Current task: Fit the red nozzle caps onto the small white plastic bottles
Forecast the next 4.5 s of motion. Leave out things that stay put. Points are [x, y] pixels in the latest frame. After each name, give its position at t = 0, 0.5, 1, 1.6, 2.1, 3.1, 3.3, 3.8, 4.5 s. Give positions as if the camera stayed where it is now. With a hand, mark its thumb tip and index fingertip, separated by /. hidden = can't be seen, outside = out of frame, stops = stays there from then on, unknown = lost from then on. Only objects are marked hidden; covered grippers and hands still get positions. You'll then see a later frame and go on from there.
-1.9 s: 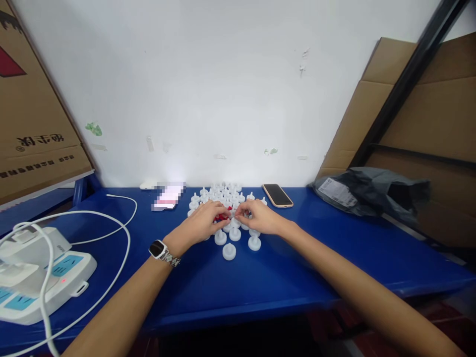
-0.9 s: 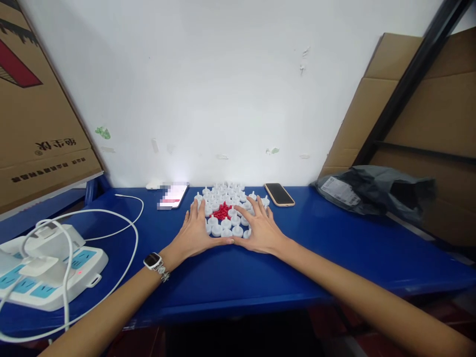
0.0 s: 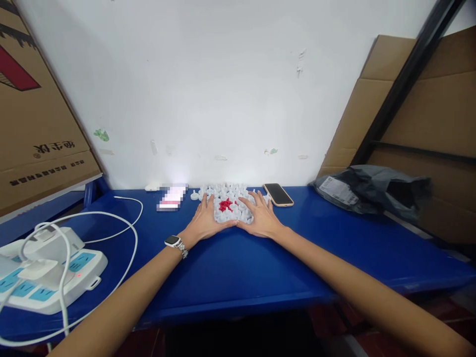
white plastic nozzle top: hidden hidden [220, 229] [222, 230] [222, 229] [219, 207] [221, 209] [223, 209] [233, 230]
small red nozzle cap: hidden hidden hidden hidden [225, 208] [230, 204] [228, 206] [229, 206] [234, 220]
left hand: [233, 224]/[213, 194] [224, 220]/[221, 206] [225, 224]/[222, 224] [225, 226]/[223, 225] [228, 233]/[225, 224] [224, 210]/[227, 206] [224, 211]/[229, 208] [227, 213]/[231, 204] [222, 223]/[218, 217]
right hand: [235, 223]/[239, 198] [239, 215]/[240, 202] [223, 209]/[226, 207] [224, 203]/[225, 205] [228, 211]/[225, 210] [232, 200]/[231, 203] [228, 204]/[233, 206] [231, 199]/[241, 207] [228, 222]/[237, 224]

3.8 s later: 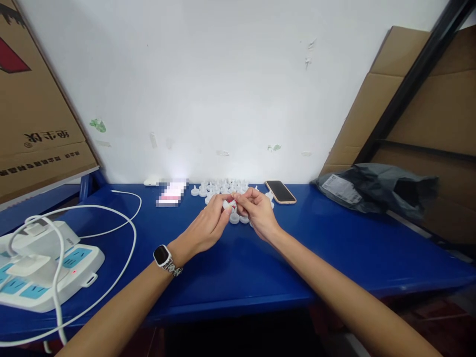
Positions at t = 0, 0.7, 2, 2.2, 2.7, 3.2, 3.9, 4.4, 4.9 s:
white plastic nozzle top: [227, 205] [236, 227] [233, 231] stops
white plastic nozzle top: hidden [217, 222] [218, 209] [217, 207] [217, 212] [217, 211] [223, 211] [218, 203] [218, 205]
small red nozzle cap: [234, 202] [238, 217] [234, 224] stops
left hand: [231, 209]/[235, 200] [225, 219]/[220, 213] [220, 201]/[221, 207] [218, 198]/[222, 210] [225, 216]/[220, 214] [228, 214]/[222, 205] [227, 211]/[225, 221] [225, 207]/[224, 202] [223, 205]/[223, 202]
right hand: [236, 194]/[245, 203] [231, 218]/[241, 220] [228, 194]/[229, 192] [227, 196]/[230, 198] [225, 202]/[229, 205] [221, 204]/[229, 207] [235, 214]/[234, 215] [230, 195]/[230, 199] [230, 205]/[231, 207]

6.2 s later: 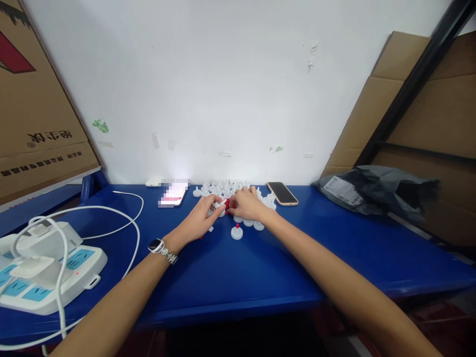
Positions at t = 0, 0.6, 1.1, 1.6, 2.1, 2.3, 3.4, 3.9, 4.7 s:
white plastic nozzle top: [219, 206] [220, 206] [220, 205] [220, 204] [223, 204] [224, 204] [210, 223] [221, 224] [227, 246]
small red nozzle cap: hidden hidden [229, 202] [233, 196] [229, 201] [230, 202] hidden hidden [228, 238]
left hand: [224, 206]/[222, 205] [225, 207]/[223, 206] [225, 207]/[223, 206] [225, 204]/[225, 205] [229, 208]/[228, 201] [230, 208]/[229, 196] [220, 217]/[206, 225] [230, 217]/[220, 228] [219, 210]/[217, 202]
right hand: [230, 209]/[234, 212] [230, 210]/[235, 211] [234, 203]/[235, 205] [232, 195]/[235, 195] [232, 196]/[238, 198] [232, 196]/[240, 199] [230, 209]/[233, 211] [232, 207]/[233, 210] [222, 206]/[221, 207]

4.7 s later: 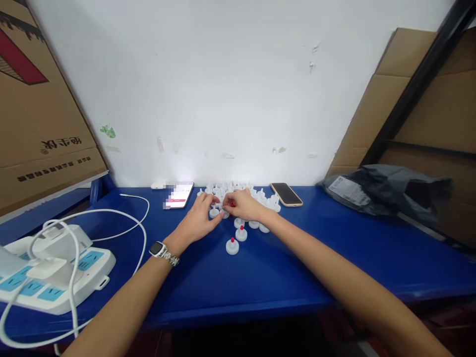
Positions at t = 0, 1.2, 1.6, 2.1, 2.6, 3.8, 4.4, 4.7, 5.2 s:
white plastic nozzle top: [214, 211] [222, 207] [223, 206] [225, 209] [213, 213] [213, 206] [220, 211] stops
left hand: [223, 212]/[220, 203] [230, 211]/[226, 212] [231, 209]/[228, 211] [233, 213]/[231, 212] [212, 205]/[213, 204] [217, 200]/[217, 205] [231, 212]/[226, 206] [230, 211]/[226, 204] [228, 215]/[226, 213]
right hand: [225, 207]/[224, 208] [231, 195]/[234, 200] [230, 196]/[236, 205] [232, 199]/[237, 209] [234, 202]/[235, 207] [224, 206]/[226, 208] [223, 199]/[232, 203] [221, 200]/[231, 204] [222, 203]/[231, 205]

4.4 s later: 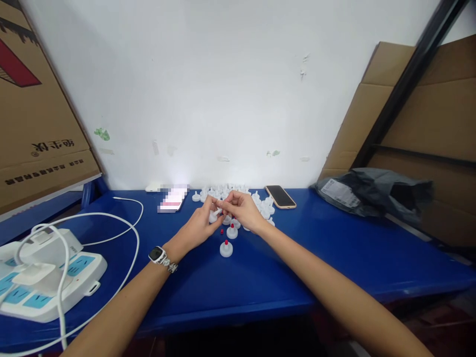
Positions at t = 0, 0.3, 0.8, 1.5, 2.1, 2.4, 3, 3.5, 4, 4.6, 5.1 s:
white plastic nozzle top: [215, 214] [214, 214] [216, 216] [214, 214] [214, 218] [208, 216] [209, 227] stops
white plastic nozzle top: hidden hidden hidden hidden hidden hidden hidden [219, 202] [219, 202] [219, 209] [210, 207]
small red nozzle cap: [222, 205] [220, 209] [220, 209] [216, 206] [216, 210] [209, 208] hidden hidden hidden hidden [209, 220]
small red nozzle cap: hidden hidden hidden hidden hidden hidden [226, 206] [231, 198] [228, 198] [221, 203] hidden
left hand: [226, 215]/[221, 209] [225, 214]/[221, 207] [223, 218]/[221, 216] [222, 217]/[218, 210] [225, 221]/[220, 213] [215, 210]/[214, 219] [218, 207]/[217, 207] [222, 198]/[221, 200] [224, 201]/[224, 201] [225, 212]/[226, 197] [202, 196]/[203, 195]
right hand: [218, 202]/[227, 206] [216, 203]/[226, 207] [216, 206]/[226, 208] [215, 204]/[226, 207] [215, 208]/[225, 211] [222, 219]/[228, 220] [225, 210]/[231, 215] [230, 197]/[234, 198] [228, 195]/[231, 199] [221, 204]/[228, 207] [220, 194]/[223, 196]

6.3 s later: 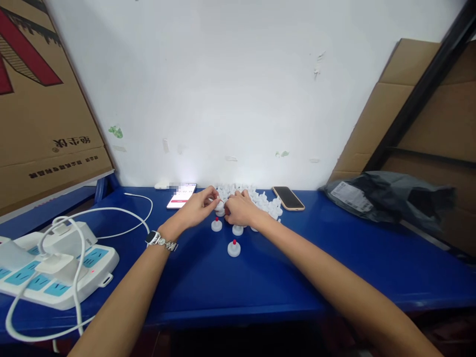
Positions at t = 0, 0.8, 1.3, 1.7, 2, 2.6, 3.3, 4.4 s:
white plastic nozzle top: hidden hidden hidden hidden [209, 197] [214, 200] [221, 202] [226, 202]
small red nozzle cap: hidden [233, 201] [229, 202] [226, 199] [221, 206] [221, 206] hidden hidden
left hand: [222, 200]/[220, 201] [236, 212]/[230, 209] [233, 213]/[231, 201] [233, 210]/[230, 196] [216, 201]/[216, 193] [216, 204]/[219, 201] [229, 204]/[227, 199] [232, 206]/[228, 206]
right hand: [228, 216]/[230, 216] [233, 196]/[234, 200] [232, 199]/[235, 207] [227, 197]/[231, 210] [224, 190]/[227, 196] [222, 197]/[221, 196] [229, 193]/[228, 198] [235, 193]/[238, 196]

